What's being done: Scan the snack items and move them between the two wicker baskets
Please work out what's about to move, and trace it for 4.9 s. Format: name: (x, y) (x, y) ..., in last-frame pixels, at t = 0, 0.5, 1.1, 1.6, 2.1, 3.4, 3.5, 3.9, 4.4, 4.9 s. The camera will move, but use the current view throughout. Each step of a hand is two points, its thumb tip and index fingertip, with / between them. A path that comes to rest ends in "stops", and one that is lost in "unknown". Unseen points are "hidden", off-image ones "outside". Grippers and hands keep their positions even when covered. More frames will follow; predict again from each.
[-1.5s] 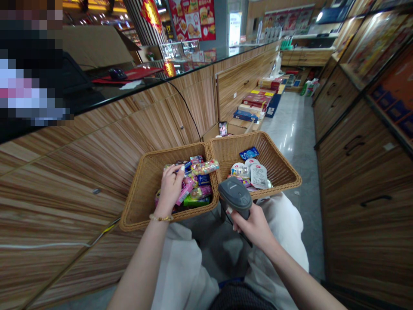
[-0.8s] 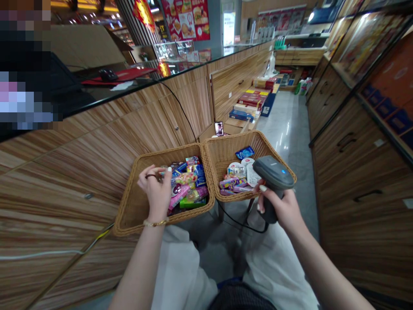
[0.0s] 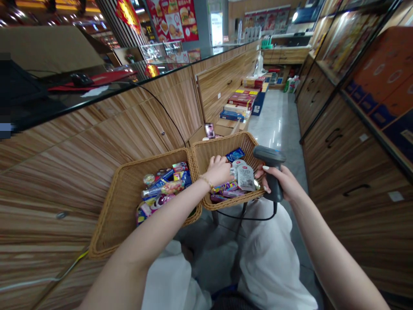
gray handheld barcode scanner: (270, 164) (271, 162) (272, 164) (258, 181) (227, 199) (229, 198) (234, 197) (263, 191) (272, 188) (270, 189)
white-backed jelly snack pack: (245, 177) (249, 173) (251, 169) (201, 168) (195, 174) (176, 168) (168, 171) stops
left hand: (233, 176)/(230, 169) (248, 174)/(250, 177) (240, 171)/(246, 160) (196, 178)/(195, 156) (193, 183)/(185, 163) (181, 179)/(163, 162) (178, 177)/(156, 163) (189, 178)/(180, 159) (222, 180)/(225, 172) (227, 183)/(228, 179)
right hand: (263, 167)/(262, 172) (263, 166)/(262, 176) (264, 168)/(263, 174) (248, 191)/(247, 195) (217, 216)/(223, 221) (222, 217)/(225, 221) (225, 215)/(229, 220) (247, 202)/(251, 219) (257, 198)/(255, 207) (255, 198)/(255, 212)

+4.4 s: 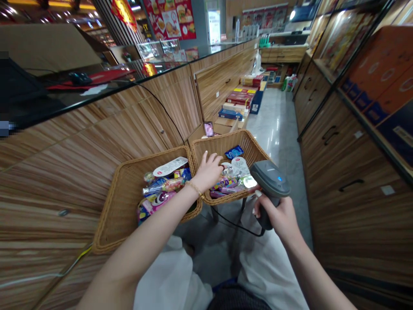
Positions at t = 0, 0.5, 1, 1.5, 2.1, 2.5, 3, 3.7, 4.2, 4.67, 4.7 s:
gray handheld barcode scanner: (269, 183) (267, 183) (262, 185) (250, 191) (240, 195) (239, 196) (227, 191) (221, 198) (234, 193) (256, 187) (256, 187)
pink candy stick pack: hidden (224, 182) (213, 171) (194, 183) (193, 188) (193, 188) (189, 183) (188, 183) (164, 180) stops
left hand: (221, 177)/(224, 169) (226, 180)/(227, 176) (215, 173)/(212, 172) (184, 187)/(183, 183) (182, 194)/(184, 188) (189, 197)/(185, 188) (182, 187)/(181, 178) (182, 187)/(181, 178) (170, 183)/(162, 173) (199, 178)/(198, 170) (202, 178)/(202, 169)
right hand: (255, 192)/(253, 201) (253, 192)/(253, 206) (248, 196)/(249, 207) (237, 204)/(239, 212) (229, 210)/(230, 213) (229, 210)/(231, 215) (218, 207)/(222, 210) (216, 214)/(222, 218) (225, 208)/(229, 211) (243, 198)/(243, 206) (243, 197)/(243, 205)

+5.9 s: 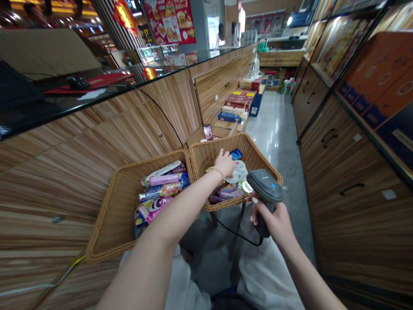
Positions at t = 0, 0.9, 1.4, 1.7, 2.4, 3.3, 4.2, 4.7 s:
gray handheld barcode scanner: (265, 189) (242, 198) (236, 201) (227, 204) (219, 212) (220, 212) (222, 212) (260, 183)
clear tube of colorful candy: (223, 178) (196, 182) (196, 188) (192, 191) (187, 186) (188, 186) (170, 192) (171, 165)
left hand: (232, 176)/(231, 168) (175, 190)/(173, 187) (171, 198)/(172, 191) (167, 197)/(166, 193) (162, 197)/(159, 195) (162, 197)/(160, 195) (156, 194)/(144, 188) (171, 185)/(166, 177)
right hand: (250, 198)/(254, 215) (232, 214)/(237, 221) (226, 217)/(229, 220) (220, 221)/(226, 225) (215, 230)/(219, 231) (215, 231)/(221, 235) (217, 231)/(222, 233) (247, 194)/(247, 201)

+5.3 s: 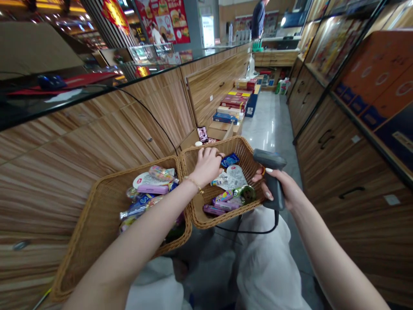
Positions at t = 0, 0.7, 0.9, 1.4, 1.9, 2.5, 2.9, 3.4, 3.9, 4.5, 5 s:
gray handheld barcode scanner: (270, 167) (270, 166) (270, 167) (271, 171) (240, 211) (216, 225) (213, 228) (214, 226) (233, 220) (275, 206) (275, 194)
blue gum packet: (230, 160) (229, 161) (224, 164) (204, 174) (189, 187) (189, 187) (189, 188) (189, 186) (156, 188) (151, 189) (151, 189)
left hand: (221, 169)/(223, 157) (234, 159)/(234, 159) (227, 160)/(228, 161) (195, 179)/(194, 176) (175, 198)/(174, 193) (174, 198)/(173, 193) (174, 199)/(173, 193) (172, 198)/(170, 194) (159, 195)/(144, 186) (200, 191)/(200, 180) (222, 212)/(224, 200)
right hand: (265, 169)/(260, 174) (265, 169)/(259, 174) (265, 169)/(259, 174) (264, 175)/(260, 178) (229, 229)/(228, 234) (208, 252)/(210, 246) (205, 254)/(210, 254) (207, 254)/(211, 252) (221, 242)/(226, 245) (261, 215)/(257, 216) (262, 202)/(258, 203)

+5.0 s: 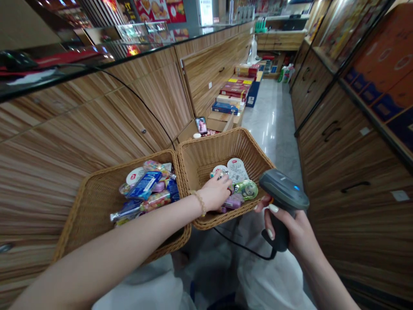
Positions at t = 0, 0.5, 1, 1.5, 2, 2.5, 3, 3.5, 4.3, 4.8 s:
gray handheld barcode scanner: (283, 194) (275, 191) (276, 190) (281, 191) (282, 203) (259, 223) (246, 229) (245, 232) (240, 232) (231, 219)
green and white jelly snack pack: (246, 189) (239, 181) (241, 185) (243, 181) (224, 173) (179, 195) (180, 198) (177, 197) (193, 178) (195, 177)
brown wicker basket: (225, 177) (224, 176) (224, 176) (226, 176) (232, 180) stops
left hand: (222, 209)/(224, 196) (221, 175)/(222, 174) (229, 183)/(234, 175) (239, 185)/(240, 178) (218, 177)/(218, 173) (175, 206)/(177, 203) (180, 217)/(180, 202) (172, 209)/(168, 216) (179, 188)/(180, 191) (184, 189)/(184, 191)
right hand: (268, 204)/(263, 203) (263, 199)/(258, 200) (265, 199)/(259, 200) (269, 201)/(264, 201) (268, 215)/(263, 214) (245, 243)/(241, 241) (233, 255)/(230, 250) (231, 259)/(229, 250) (224, 260)/(226, 254) (219, 247)/(228, 249)

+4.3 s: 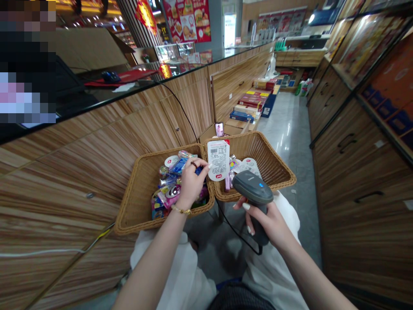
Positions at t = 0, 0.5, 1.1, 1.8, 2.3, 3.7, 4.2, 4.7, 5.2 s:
gray handheld barcode scanner: (253, 191) (245, 188) (246, 188) (252, 192) (271, 187) (287, 181) (283, 183) (265, 190) (259, 188)
green and white jelly snack pack: (218, 160) (219, 161) (220, 162) (165, 156) hidden (155, 184) stops
white-backed jelly snack pack: (235, 163) (235, 163) (235, 163) (235, 163) (235, 163) (237, 163) (243, 148) (233, 159) (233, 159)
left hand: (207, 166)/(208, 169) (210, 168)/(209, 170) (211, 169)/(210, 170) (156, 162)/(155, 166) (181, 163)/(179, 159) (239, 170)/(245, 164) (237, 161)/(239, 137) (225, 168)/(231, 150) (225, 168)/(230, 149)
right hand: (241, 203)/(241, 208) (236, 204)/(242, 209) (236, 204)/(242, 214) (240, 207)/(241, 211) (257, 197)/(253, 202) (274, 186)/(267, 193) (269, 191)/(263, 198) (253, 202)/(254, 210) (251, 202)/(257, 213)

